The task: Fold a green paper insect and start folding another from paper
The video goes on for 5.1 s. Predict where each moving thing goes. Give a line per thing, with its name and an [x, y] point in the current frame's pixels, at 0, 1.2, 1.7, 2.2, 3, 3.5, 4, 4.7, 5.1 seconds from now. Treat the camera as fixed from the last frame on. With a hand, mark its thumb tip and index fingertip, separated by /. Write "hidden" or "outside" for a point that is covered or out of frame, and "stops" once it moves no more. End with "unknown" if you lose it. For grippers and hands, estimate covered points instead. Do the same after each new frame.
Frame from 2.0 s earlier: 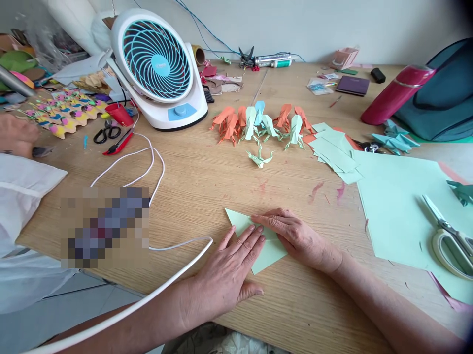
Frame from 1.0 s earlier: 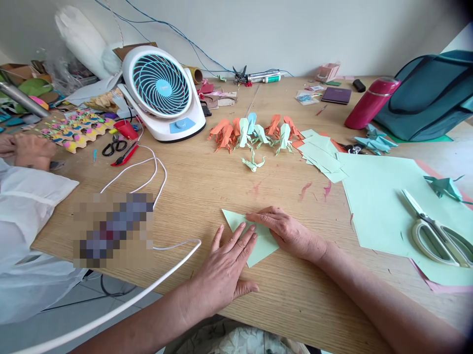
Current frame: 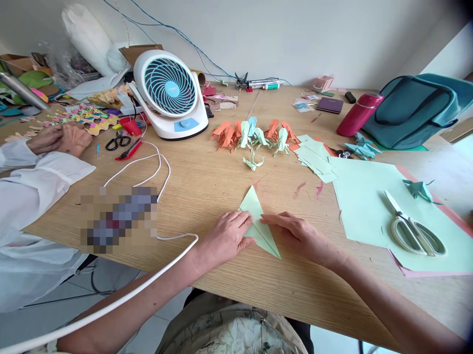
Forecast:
light green folded paper triangle: [256, 222] [256, 221] [256, 220] [259, 221] [262, 221] [258, 217] [253, 217] [264, 206] [282, 212]
left hand: [258, 241]/[255, 222] [243, 226]/[255, 217] [243, 226]/[255, 217] [251, 224]/[254, 218] [268, 228]/[259, 199] [256, 212]/[251, 188] [247, 213]/[243, 206] [268, 194]/[263, 193] [284, 199]/[276, 202]
right hand: [280, 228]/[261, 219] [273, 240]/[258, 231] [284, 259]/[266, 249] [292, 277]/[275, 265] [290, 278]/[273, 265] [293, 258]/[276, 243] [265, 232]/[267, 217] [270, 199]/[282, 213] [292, 191]/[293, 208]

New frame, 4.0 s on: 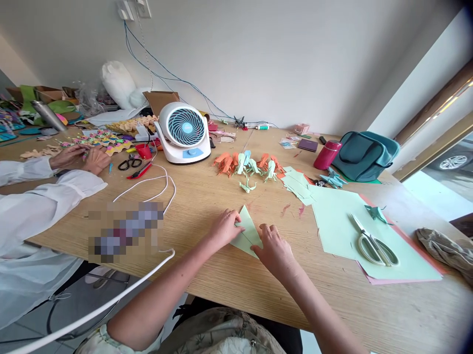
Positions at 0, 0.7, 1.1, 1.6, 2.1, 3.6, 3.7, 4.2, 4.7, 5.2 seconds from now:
light green folded paper triangle: [248, 233] [257, 220] [271, 226] [268, 226] [254, 223] [267, 214] stops
left hand: [242, 229]/[239, 223] [260, 210]/[256, 210] [272, 214]/[267, 218] [266, 208]/[265, 214] [269, 209]/[269, 224] [261, 210]/[252, 218] [261, 209]/[252, 218] [261, 205]/[255, 214] [262, 207]/[254, 217] [261, 210]/[249, 217]
right hand: [257, 246]/[259, 233] [262, 214]/[271, 226] [278, 208]/[280, 223] [283, 205]/[271, 217] [274, 212]/[270, 215] stops

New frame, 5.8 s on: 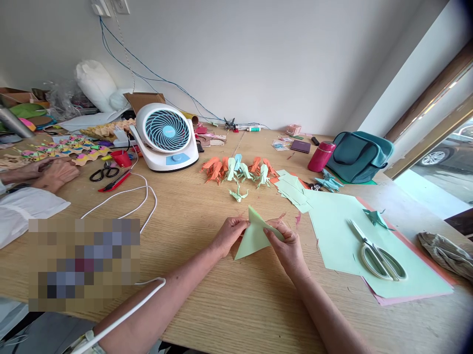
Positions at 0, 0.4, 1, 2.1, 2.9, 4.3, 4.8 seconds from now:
light green folded paper triangle: [256, 234] [254, 237] [254, 231] [263, 221] [257, 214] [266, 218] [262, 217]
left hand: [253, 223]/[251, 233] [255, 222]/[253, 234] [253, 216]/[254, 223] [262, 225]/[259, 232] [257, 220]/[252, 227] [263, 228]/[260, 230] [263, 228]/[253, 232]
right hand: [264, 228]/[260, 229] [267, 232]/[259, 232] [268, 225]/[268, 215] [254, 233]/[257, 247] [250, 239]/[252, 252] [256, 235]/[261, 243] [256, 235]/[258, 244]

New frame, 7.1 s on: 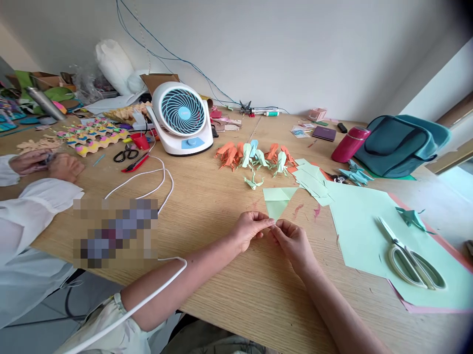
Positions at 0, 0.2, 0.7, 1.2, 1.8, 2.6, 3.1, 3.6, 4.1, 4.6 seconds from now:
light green folded paper triangle: [278, 201] [277, 201] [278, 200] [276, 200] [276, 204] [275, 202] [279, 209] [278, 210] [276, 209] [281, 215]
left hand: [281, 221]/[270, 223] [280, 221]/[270, 223] [282, 220]/[270, 224] [276, 212]/[266, 217] [270, 205]/[262, 208] [272, 207]/[265, 210] [275, 210]/[266, 215] [270, 206]/[264, 208] [269, 205]/[259, 209] [273, 209]/[265, 214]

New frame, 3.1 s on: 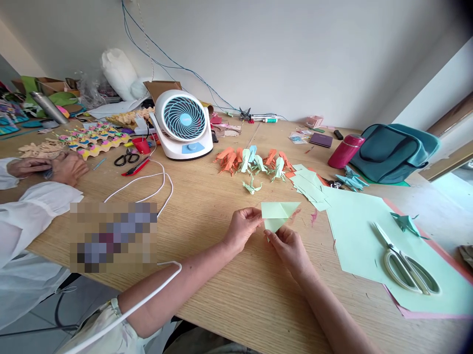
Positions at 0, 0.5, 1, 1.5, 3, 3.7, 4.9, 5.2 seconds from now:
light green folded paper triangle: [277, 213] [275, 215] [274, 214] [279, 219] [282, 217] [275, 209] [272, 202] [274, 203]
left hand: [273, 215]/[264, 220] [268, 211]/[262, 212] [266, 209]/[257, 214] [271, 214]/[263, 219] [274, 218]/[268, 219] [269, 212]/[262, 216] [265, 207]/[259, 211] [268, 210]/[262, 215]
right hand: [264, 230]/[269, 241] [264, 232]/[269, 244] [264, 232]/[268, 243] [268, 225]/[269, 236] [275, 226]/[275, 235] [278, 221]/[277, 233] [284, 218]/[278, 223] [289, 217]/[285, 223]

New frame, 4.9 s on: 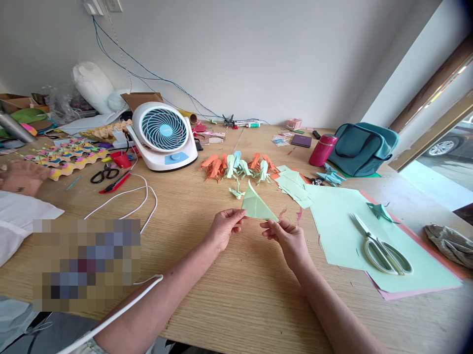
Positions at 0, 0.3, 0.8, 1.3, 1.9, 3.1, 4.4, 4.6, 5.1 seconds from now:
light green folded paper triangle: [256, 206] [259, 207] [258, 208] [253, 212] [249, 214] [258, 213] [256, 215] [256, 215] [251, 216]
left hand: [249, 211]/[245, 216] [253, 214]/[248, 219] [256, 218]/[251, 223] [259, 222]/[254, 224] [260, 224]/[257, 224] [258, 222]/[253, 227] [258, 223]/[254, 224] [257, 222]/[254, 223] [262, 228]/[257, 225]

